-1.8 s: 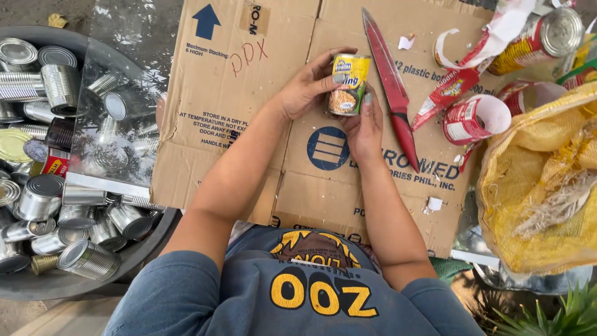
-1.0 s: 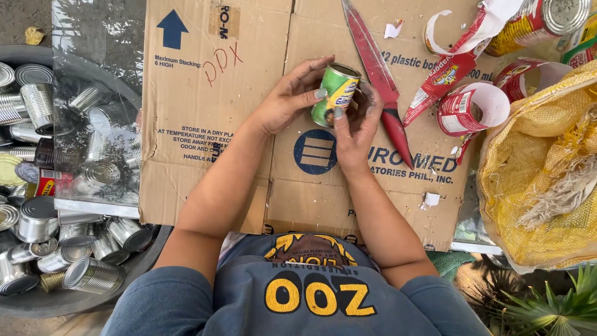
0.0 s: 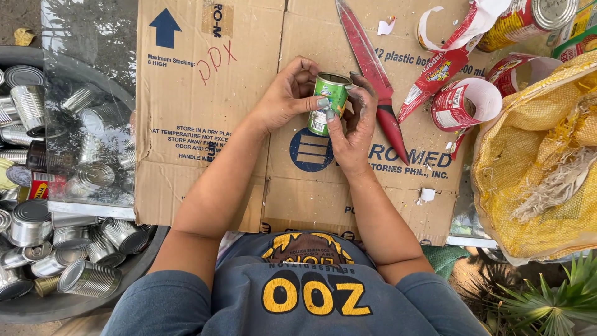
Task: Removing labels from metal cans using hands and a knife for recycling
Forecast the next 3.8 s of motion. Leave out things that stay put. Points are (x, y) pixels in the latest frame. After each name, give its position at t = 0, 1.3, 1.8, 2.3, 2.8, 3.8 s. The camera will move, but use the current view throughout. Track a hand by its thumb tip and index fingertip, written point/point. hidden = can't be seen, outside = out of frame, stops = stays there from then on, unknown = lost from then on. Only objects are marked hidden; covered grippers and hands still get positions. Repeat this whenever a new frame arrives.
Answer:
small tin can with green and yellow label: (327, 105) (327, 119) (329, 115) (325, 115) (327, 114) (323, 111)
left hand: (322, 107)/(318, 74) (332, 115)/(339, 86) (331, 115)/(335, 76) (325, 112)/(334, 80) (331, 135)/(339, 84) (327, 125)/(337, 85)
right hand: (327, 114)/(347, 89) (351, 110)/(353, 111) (362, 112)/(364, 112) (364, 104)/(359, 113) (348, 108)/(352, 121) (356, 106)/(361, 106)

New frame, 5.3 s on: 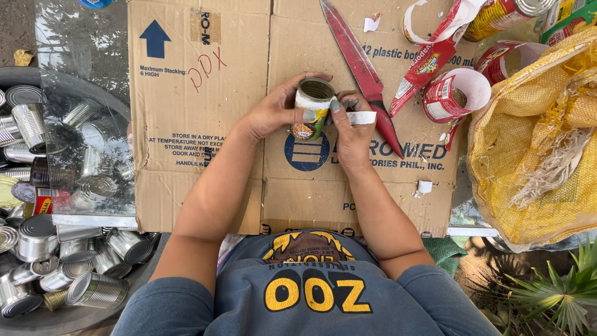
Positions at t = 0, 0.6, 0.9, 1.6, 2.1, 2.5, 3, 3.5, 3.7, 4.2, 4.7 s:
small tin can with green and yellow label: (311, 109) (310, 106) (312, 109) (313, 109) (312, 109) (311, 108) (316, 103) (324, 106) (326, 111) (320, 106) (319, 107)
left hand: (316, 122)/(327, 80) (312, 116)/(322, 81) (309, 106)/(324, 78) (319, 127)/(318, 80) (321, 126)/(318, 80) (318, 112)/(322, 76) (322, 115)/(321, 79) (319, 113)/(320, 61) (323, 121)/(329, 69) (318, 116)/(320, 70) (320, 120)/(318, 74)
right hand: (334, 101)/(338, 108) (333, 102)/(337, 102) (336, 106)/(342, 112) (332, 109)/(336, 88) (330, 107)/(334, 89) (333, 104)/(339, 88) (304, 122)/(342, 77) (335, 115)/(350, 76) (341, 115)/(346, 76) (326, 112)/(342, 92) (322, 111)/(340, 97)

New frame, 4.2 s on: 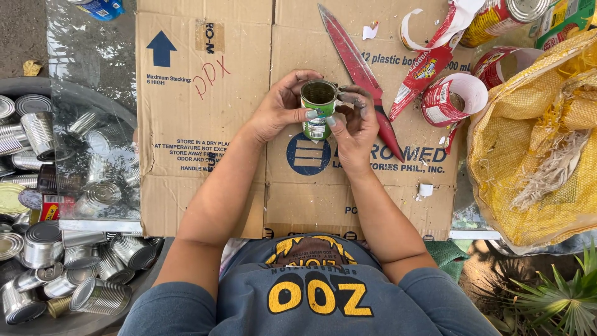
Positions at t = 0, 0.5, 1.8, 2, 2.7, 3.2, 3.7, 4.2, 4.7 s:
left hand: (316, 119)/(319, 74) (319, 123)/(316, 78) (323, 124)/(322, 81) (321, 123)/(321, 82) (326, 126)/(327, 78) (325, 123)/(324, 76) (327, 125)/(326, 81) (328, 128)/(327, 81) (323, 124)/(327, 80)
right hand: (324, 115)/(340, 95) (321, 114)/(338, 100) (347, 108)/(344, 112) (345, 108)/(348, 104) (338, 109)/(344, 109) (343, 113)/(350, 112) (330, 121)/(336, 119) (331, 119)/(332, 118) (350, 112)/(350, 107)

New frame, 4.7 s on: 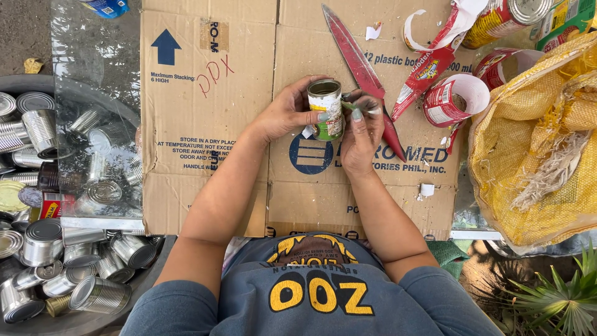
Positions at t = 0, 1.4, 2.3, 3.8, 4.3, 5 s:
small tin can with green and yellow label: (326, 110) (337, 104) (316, 110) (311, 104) (310, 107) (314, 115)
left hand: (326, 123)/(329, 80) (322, 108)/(325, 78) (322, 122)/(320, 79) (306, 81)/(326, 70) (321, 113)/(326, 72) (327, 132)/(331, 78)
right hand: (353, 111)/(353, 107) (366, 103)/(343, 97) (331, 115)/(335, 101) (348, 109)/(349, 113) (327, 112)/(342, 103) (329, 112)/(339, 98)

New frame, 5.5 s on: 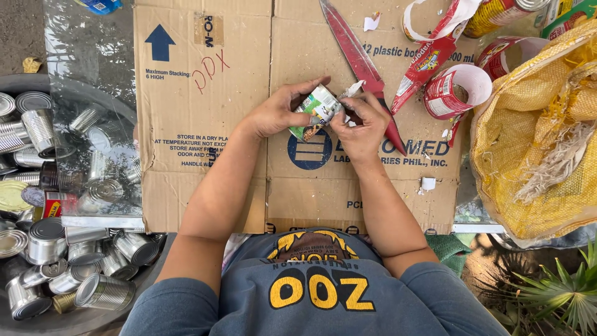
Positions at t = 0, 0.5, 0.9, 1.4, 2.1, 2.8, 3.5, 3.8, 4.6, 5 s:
small tin can with green and yellow label: (312, 112) (315, 114) (313, 112) (312, 112) (311, 116) (319, 117) (325, 105) (327, 103) (336, 114) (332, 108)
left hand: (316, 129)/(325, 85) (322, 128)/(329, 80) (320, 126)/(329, 80) (323, 120)/(330, 79) (321, 127)/(333, 80) (323, 97)/(331, 75) (320, 92)/(331, 86) (330, 102)/(332, 80) (337, 118)/(340, 88) (335, 117)/(330, 86)
right hand: (339, 110)/(341, 101) (335, 107)/(339, 101) (338, 115)/(338, 104) (336, 113)/(334, 102) (324, 114)/(334, 119) (334, 111)/(334, 98) (331, 111)/(339, 95) (335, 111)/(352, 92) (345, 103)/(363, 76) (338, 104)/(350, 81)

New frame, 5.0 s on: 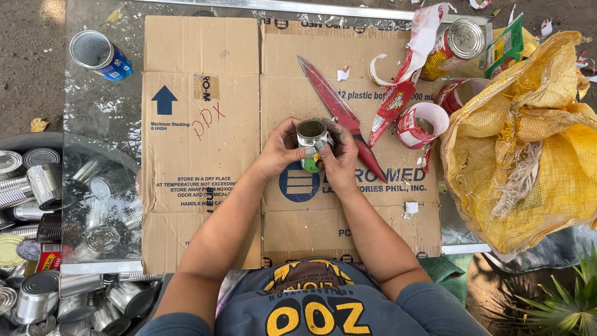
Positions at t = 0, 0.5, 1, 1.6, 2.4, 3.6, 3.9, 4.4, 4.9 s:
small tin can with green and yellow label: (312, 146) (312, 144) (311, 142) (307, 138) (304, 141) (306, 146) (308, 150) (309, 151) (312, 132)
left hand: (315, 153)/(308, 128) (318, 154)/(305, 130) (317, 153)/(304, 130) (307, 145)/(298, 122) (295, 134)/(294, 124) (309, 155)/(303, 123) (309, 159)/(304, 124) (310, 156)/(304, 125) (296, 139)/(293, 113)
right hand: (317, 141)/(324, 123) (314, 142)/(322, 122) (320, 137)/(322, 122) (302, 155)/(316, 123) (300, 158)/(315, 146) (321, 145)/(322, 136) (332, 145)/(326, 142) (321, 143)/(322, 139) (317, 144)/(347, 119)

